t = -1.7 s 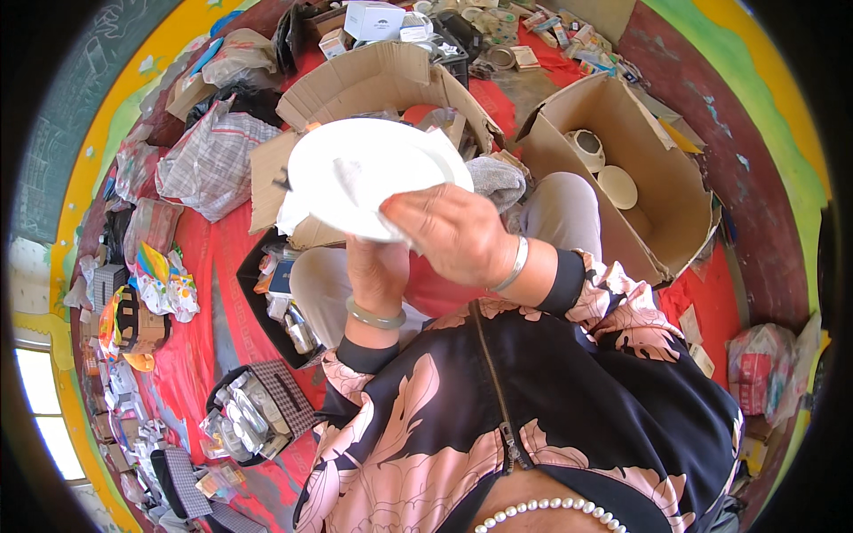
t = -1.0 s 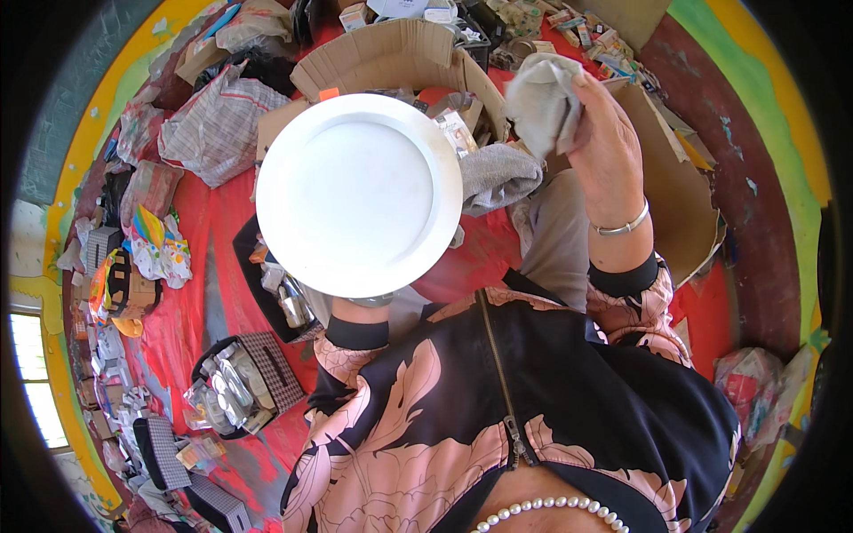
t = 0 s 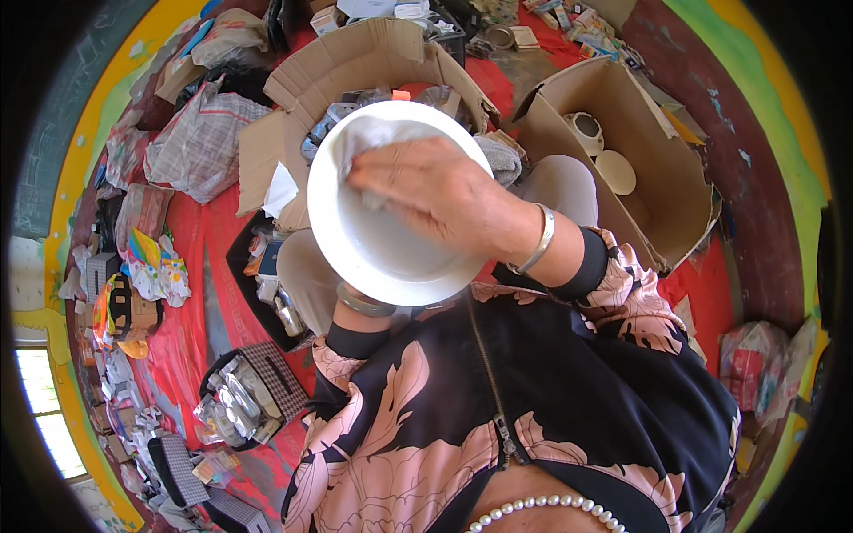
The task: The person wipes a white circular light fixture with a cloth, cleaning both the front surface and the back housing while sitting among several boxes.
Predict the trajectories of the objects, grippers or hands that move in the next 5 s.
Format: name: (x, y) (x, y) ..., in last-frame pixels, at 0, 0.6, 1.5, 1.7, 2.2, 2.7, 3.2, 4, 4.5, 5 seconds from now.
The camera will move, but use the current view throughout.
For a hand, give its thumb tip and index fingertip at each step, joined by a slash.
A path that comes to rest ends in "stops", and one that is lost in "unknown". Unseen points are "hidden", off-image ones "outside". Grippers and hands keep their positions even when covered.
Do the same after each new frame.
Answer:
white circular light fixture: (400, 203) (370, 202) (329, 207) (347, 208) hidden hidden hidden hidden hidden hidden
small crumpled whitish wipe: (373, 149) (383, 139) (383, 249) (397, 151) (382, 266) (400, 173) (371, 208) hidden hidden hidden
grey towel cloth: (501, 160) (501, 160) (501, 160) (501, 160) (501, 160) (501, 160) (501, 160) (512, 89) (331, 247) (337, 149)
left hand: (401, 209)/(396, 179) (396, 233)/(377, 203) (367, 259)/(348, 234) (350, 278)/(334, 255) unknown
right hand: (398, 202)/(363, 184) (417, 171)/(382, 156) (419, 260)/(393, 260) (432, 190)/(420, 188) (409, 261)/(389, 254) (402, 136)/(387, 135) (400, 208)/(405, 194) (573, 50)/(559, 35) (395, 298)/(332, 260) (386, 184)/(369, 138)

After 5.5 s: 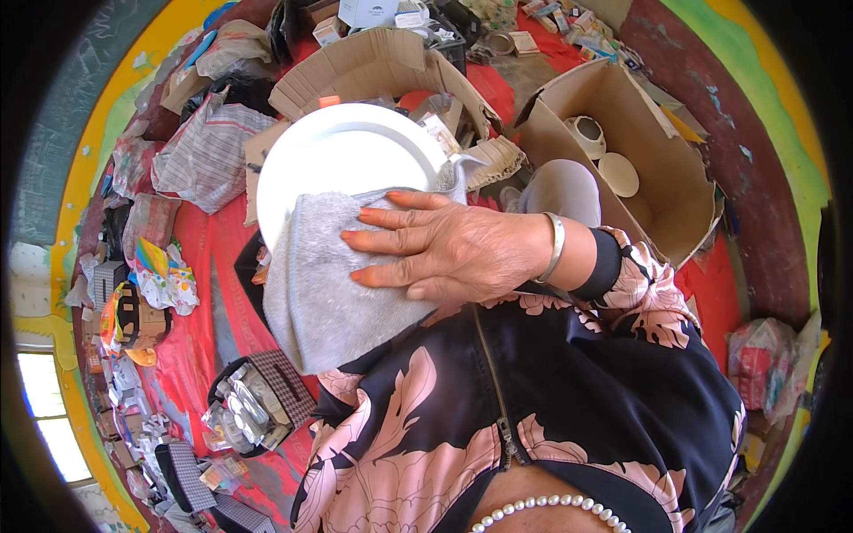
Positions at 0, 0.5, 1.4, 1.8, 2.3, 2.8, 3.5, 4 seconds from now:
white circular light fixture: hidden hidden hidden hidden hidden hidden (321, 200) (311, 218)
grey towel cloth: (340, 277) (385, 241) (505, 101) (389, 113) (406, 158) (401, 246) (332, 276) (442, 114)
right hand: (416, 295)/(363, 279) (330, 228)/(305, 156) (524, 65)/(505, 51) (425, 148)/(407, 111) (437, 164)/(405, 149) (445, 233)/(420, 231) (379, 272)/(344, 246) (465, 74)/(438, 43)

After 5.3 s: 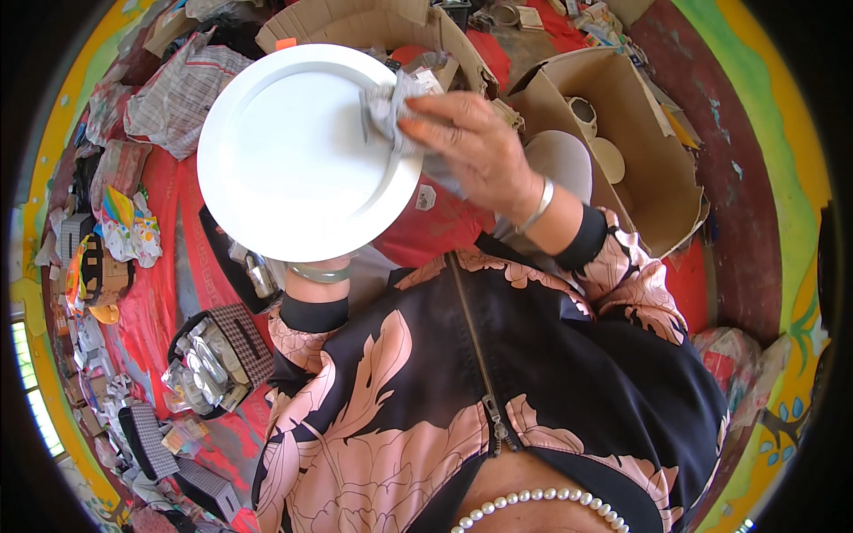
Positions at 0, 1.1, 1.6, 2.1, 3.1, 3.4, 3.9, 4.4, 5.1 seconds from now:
white circular light fixture: (311, 153) (330, 76) (322, 87) (309, 112) (332, 93) (365, 73) (424, 106) (391, 136) (415, 180)
grey towel cloth: (397, 117) (330, 157) (339, 211) (372, 224) (510, 122) (442, 137) (532, 135) (532, 127) (507, 145)
left hand: (288, 185)/(323, 153) (293, 150)/(298, 113) (291, 134)/(303, 102) (257, 144)/(275, 111) (311, 117)/(251, 112) (386, 130)/(276, 111) (307, 155)/(342, 116) (278, 142)/(315, 119) (317, 147)/(342, 144)
right hand: (433, 150)/(406, 132) (379, 141)/(343, 69) (333, 142)/(312, 98) (392, 216)/(381, 208) (475, 128)/(472, 105) (435, 107)/(440, 67) (528, 104)/(494, 90) (551, 123)/(508, 78) (472, 126)/(460, 116)

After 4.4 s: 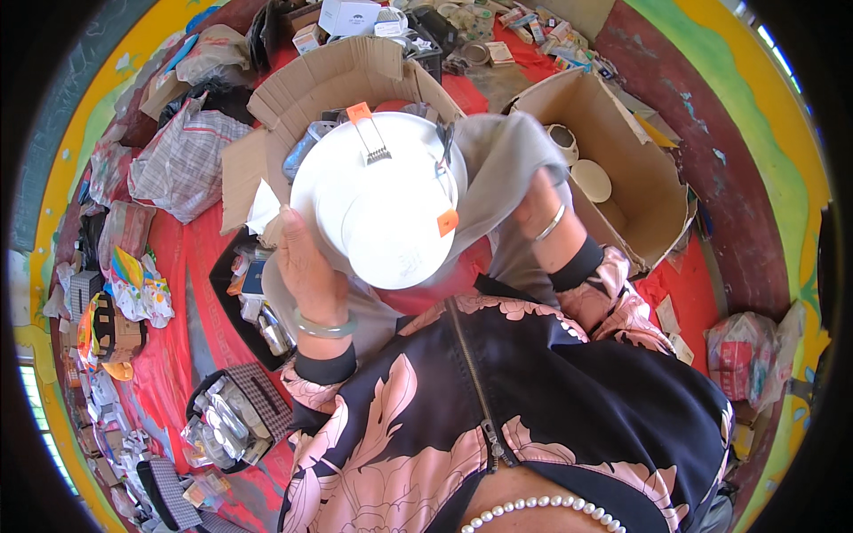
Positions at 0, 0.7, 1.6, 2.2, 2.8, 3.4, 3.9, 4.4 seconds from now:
white circular light fixture: (380, 197) (406, 235) (413, 266) (399, 248) (390, 199) (399, 225) (417, 259) (392, 224)
grey towel cloth: (504, 171) (482, 192) (430, 215) (459, 205) (479, 164) (471, 182) (423, 211) (465, 175)
left hand: (281, 212)/(312, 187) (316, 214)/(338, 208) (373, 194)/(364, 223) (350, 200)/(354, 217) (299, 211)/(326, 191) (309, 216)/(334, 230) (375, 211)/(374, 218) (310, 200)/(338, 214)
right hand: (519, 164)/(477, 127) (449, 179)/(438, 171) (416, 200)/(406, 184) (446, 185)/(442, 179) (453, 140)/(431, 119) (446, 171)/(427, 160) (418, 202)/(411, 189) (439, 187)/(410, 144)

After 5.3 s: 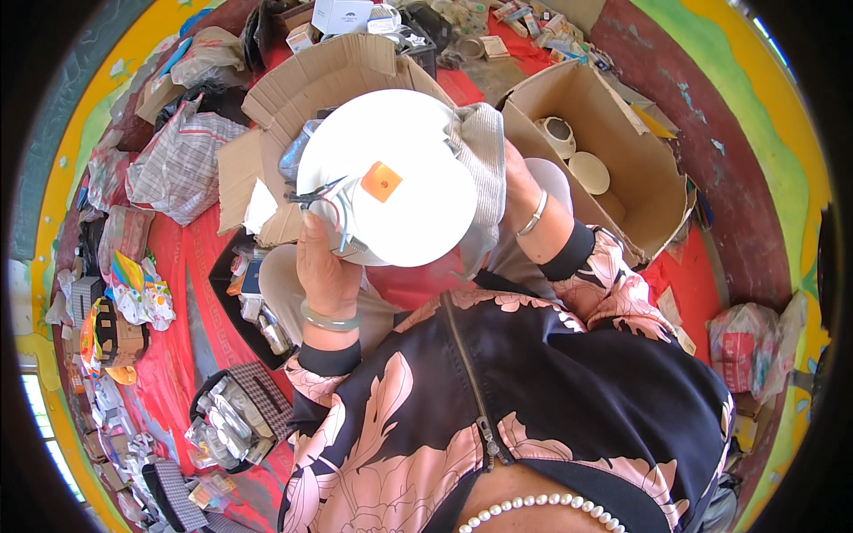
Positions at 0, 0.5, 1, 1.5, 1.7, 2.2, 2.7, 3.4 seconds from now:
white circular light fixture: (388, 179) (375, 204) (402, 219) (411, 237) (418, 239) (408, 222) (413, 240) (372, 203)
grey towel cloth: (482, 167) (491, 139) (483, 169) (441, 162) (415, 158) (456, 120) (393, 171) (403, 142)
left hand: (300, 217)/(331, 183) (299, 227)/(315, 204) (341, 249)/(344, 231) (357, 255)/(357, 235) (359, 239)/(363, 220) (346, 226)/(354, 212) (344, 225)/(354, 210) (301, 213)/(311, 192)
right hand: (471, 129)/(447, 123) (498, 120)/(485, 105) (460, 168)/(442, 136) (432, 165)/(412, 144) (417, 167)/(398, 138) (444, 122)/(438, 97) (448, 180)/(408, 179) (421, 164)/(396, 158)

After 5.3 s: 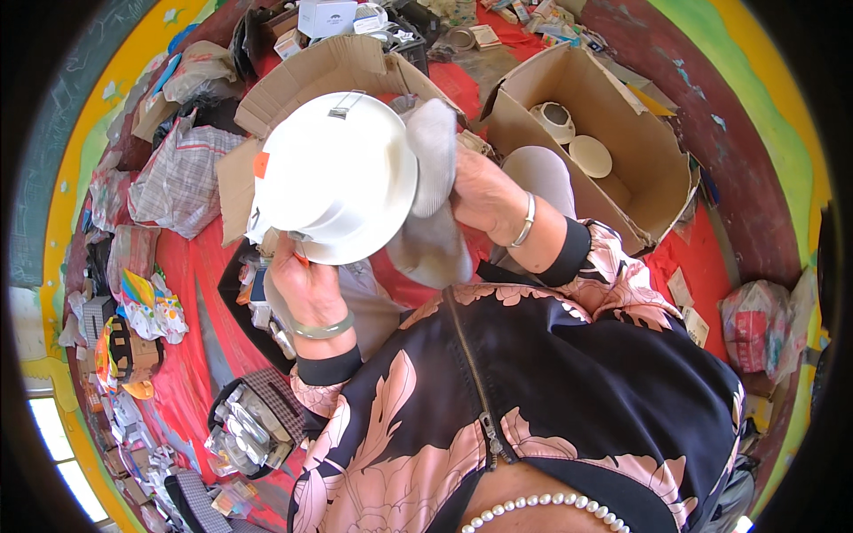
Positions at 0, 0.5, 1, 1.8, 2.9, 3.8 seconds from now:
white circular light fixture: (333, 177) (393, 140) (369, 136) hidden hidden hidden
grey towel cloth: (432, 187) (463, 168) (430, 131) (471, 155) (407, 190) (337, 143)
left hand: (316, 222)/(305, 202) (286, 230)/(297, 216) (311, 208)/(368, 174) unknown
right hand: (420, 159)/(399, 144) (454, 126)/(439, 113) (448, 170)/(432, 139) (462, 74)/(449, 37) (462, 187)/(453, 192) (365, 183)/(334, 170)

